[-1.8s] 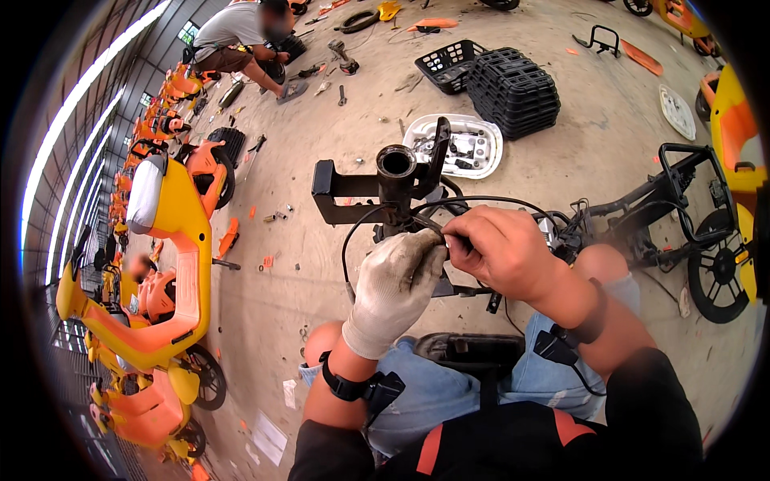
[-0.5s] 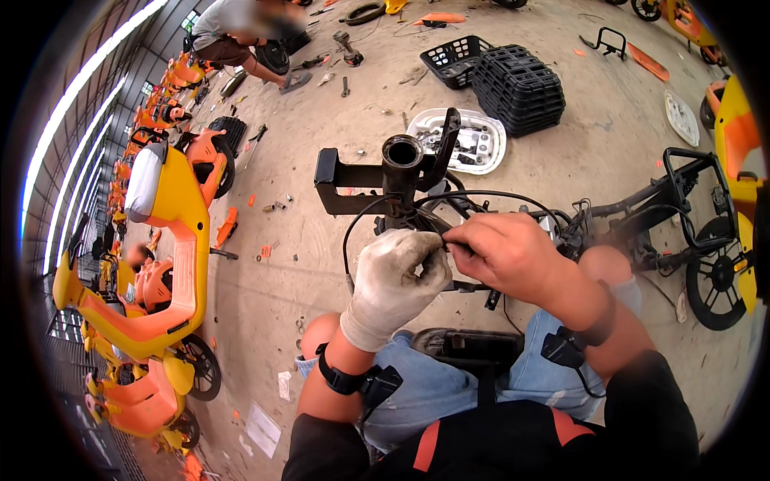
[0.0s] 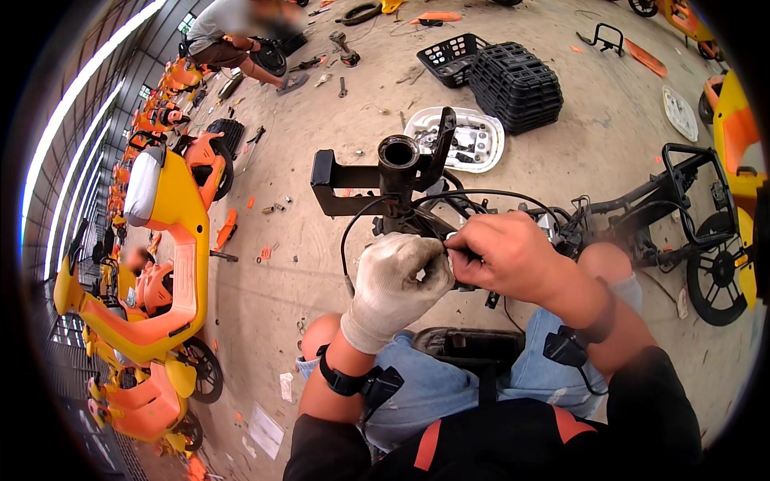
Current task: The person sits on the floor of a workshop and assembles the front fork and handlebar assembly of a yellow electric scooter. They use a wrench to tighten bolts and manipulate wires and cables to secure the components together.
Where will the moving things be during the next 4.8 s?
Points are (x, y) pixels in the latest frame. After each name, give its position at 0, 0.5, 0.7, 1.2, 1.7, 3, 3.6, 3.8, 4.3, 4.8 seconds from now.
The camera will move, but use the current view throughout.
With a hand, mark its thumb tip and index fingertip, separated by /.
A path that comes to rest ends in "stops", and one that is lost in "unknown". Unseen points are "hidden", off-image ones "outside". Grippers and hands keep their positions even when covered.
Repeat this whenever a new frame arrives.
left hand: (437, 260)/(439, 249) (438, 269)/(445, 268) (423, 253)/(433, 251) (423, 248)/(428, 245) (434, 254)/(446, 242) (444, 262)/(439, 257) (437, 264)/(438, 255) stops
right hand: (455, 255)/(461, 246) (460, 259)/(462, 251) (469, 240)/(467, 248) (446, 246)/(448, 224) (451, 226)/(449, 234) (461, 257)/(456, 247) (455, 255)/(454, 245) (459, 258)/(458, 248) (454, 253)/(450, 240) (455, 251)/(452, 242)

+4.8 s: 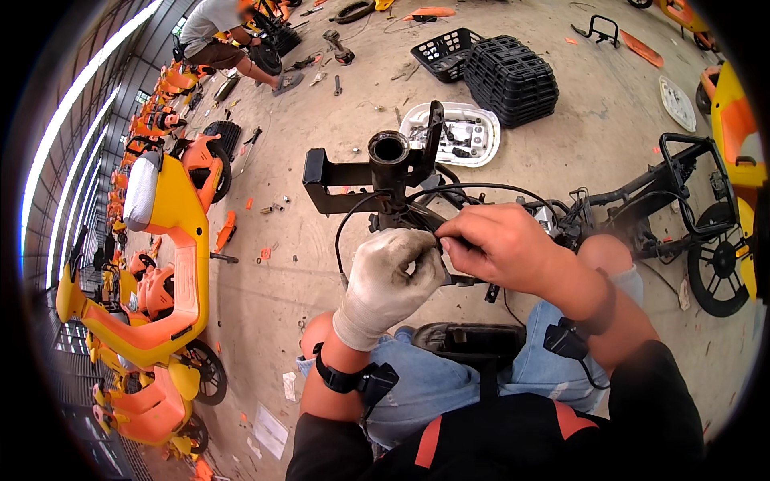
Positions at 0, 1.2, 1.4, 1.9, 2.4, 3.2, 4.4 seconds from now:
left hand: (431, 258)/(432, 249) (432, 264)/(438, 256) (428, 256)/(435, 249) (421, 245)/(424, 235) (426, 251)/(427, 240) (442, 261)/(439, 254) (407, 257)/(408, 255)
right hand: (451, 246)/(447, 236) (455, 254)/(459, 243) (459, 244)/(460, 238) (445, 248)/(452, 239) (444, 241)/(443, 229) (452, 251)/(457, 241) (443, 260)/(452, 251)

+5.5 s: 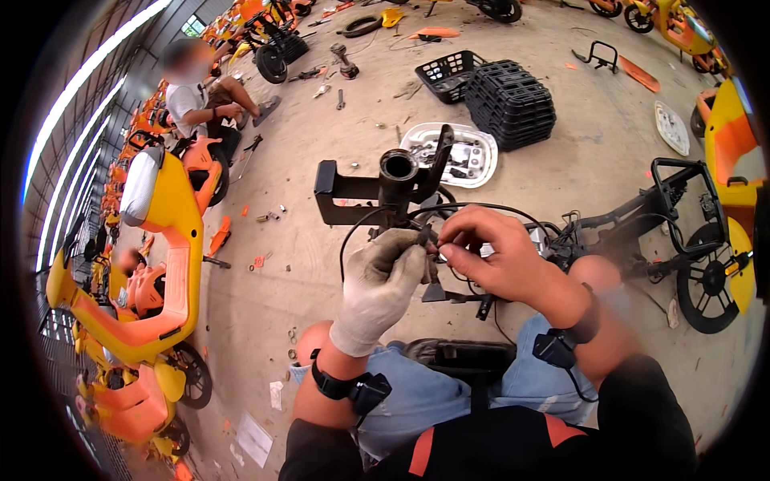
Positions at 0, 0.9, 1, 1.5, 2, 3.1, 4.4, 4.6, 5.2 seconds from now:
left hand: (419, 250)/(429, 247) (434, 267)/(436, 256) (436, 270)/(439, 262) (436, 256)/(441, 256) (431, 263)/(439, 259) (417, 239)/(426, 238) (417, 245)/(426, 254) stops
right hand: (443, 253)/(444, 243) (448, 260)/(451, 248) (452, 262)/(453, 251) (458, 268)/(454, 254) (456, 273)/(453, 263) (449, 258)/(447, 246) (445, 259)/(439, 247) stops

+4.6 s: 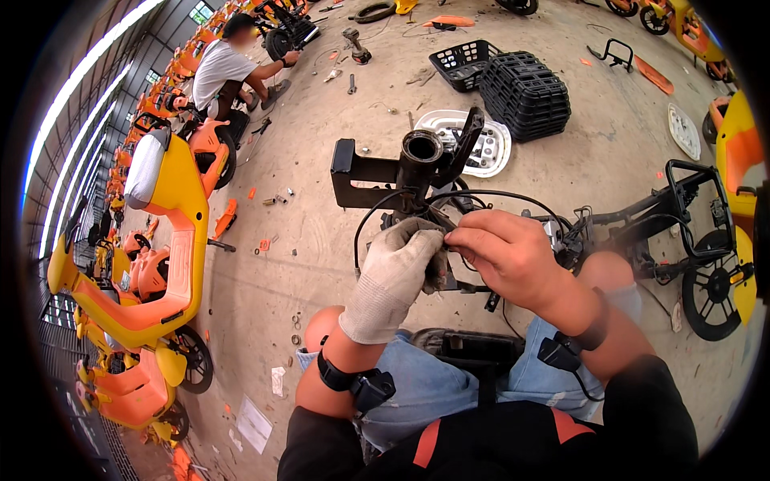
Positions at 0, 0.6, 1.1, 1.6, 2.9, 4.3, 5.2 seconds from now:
left hand: (433, 232)/(441, 241) (437, 233)/(446, 242) (435, 213)/(445, 234) (440, 219)/(448, 232) (449, 225)/(455, 241) (431, 219)/(440, 235) (440, 221)/(449, 235)

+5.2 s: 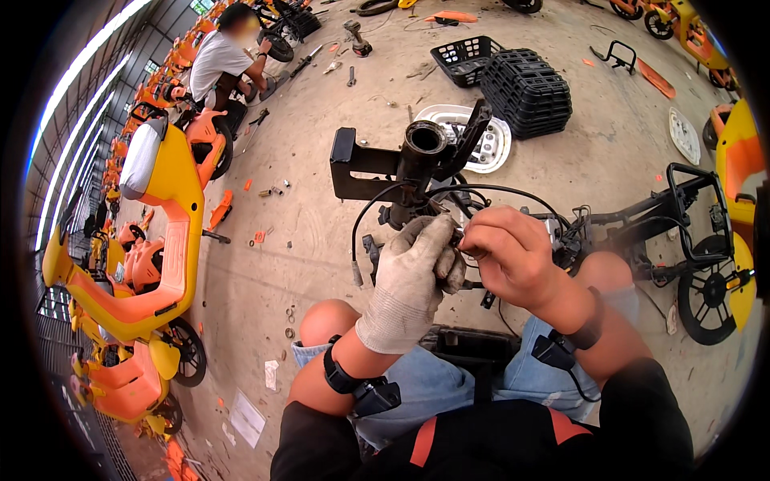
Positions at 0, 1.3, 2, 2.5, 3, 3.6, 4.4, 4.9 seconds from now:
black cable with wire connector: (458, 242) (431, 254) (478, 243) (481, 235) (485, 227) stops
black metal front fork: hidden hidden (392, 285) (392, 285) (392, 285) (392, 285) (426, 272) (409, 255)
left hand: (441, 215)/(450, 230) (407, 264)/(414, 254) (352, 261)/(343, 240) (360, 270)/(358, 250) (293, 242)/(304, 226) (315, 226)/(325, 213) (413, 293)/(411, 287) (420, 281)/(413, 275)
right hand: (475, 243)/(468, 238) (453, 261)/(454, 252) (449, 200)/(463, 201) (448, 178)/(476, 187) (506, 168)/(507, 152) (515, 221)/(528, 224) (458, 333)/(477, 320) (476, 361)/(476, 356)

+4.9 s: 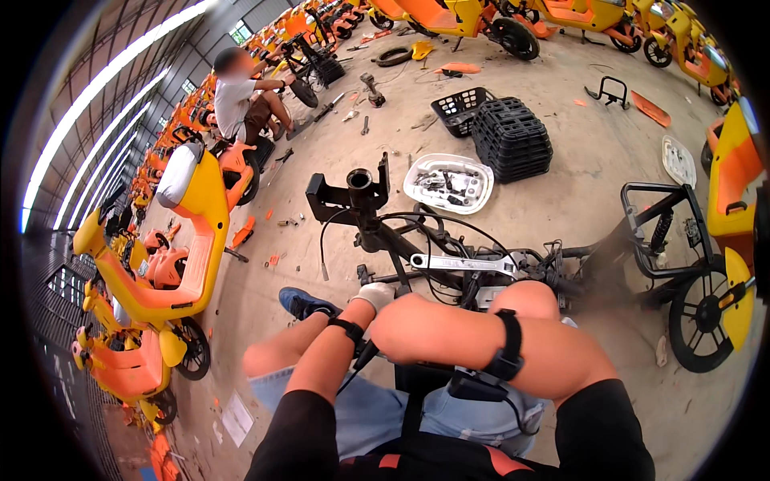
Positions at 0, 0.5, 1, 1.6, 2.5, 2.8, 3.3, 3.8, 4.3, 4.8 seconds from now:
black metal front fork: (387, 281) (375, 280) (382, 289) (381, 287) (358, 299) (365, 293) (367, 292) (379, 288) (398, 285) (391, 285)
left hand: (394, 303)/(390, 299) (376, 289)/(374, 274) (379, 285)/(379, 270) (385, 285)/(386, 273) (356, 302)/(352, 300) (361, 296)/(361, 293) (363, 302)/(362, 298) (383, 292)/(382, 284) (405, 281)/(405, 274) (400, 289)/(377, 286)
right hand: (400, 349)/(404, 347) (450, 370)/(451, 369) (440, 302)/(444, 312) (442, 326)/(454, 329) (418, 335)/(445, 329) (432, 333)/(458, 325) (429, 333)/(457, 327) (434, 334)/(461, 329) (445, 328)/(468, 322) (433, 331)/(461, 324)

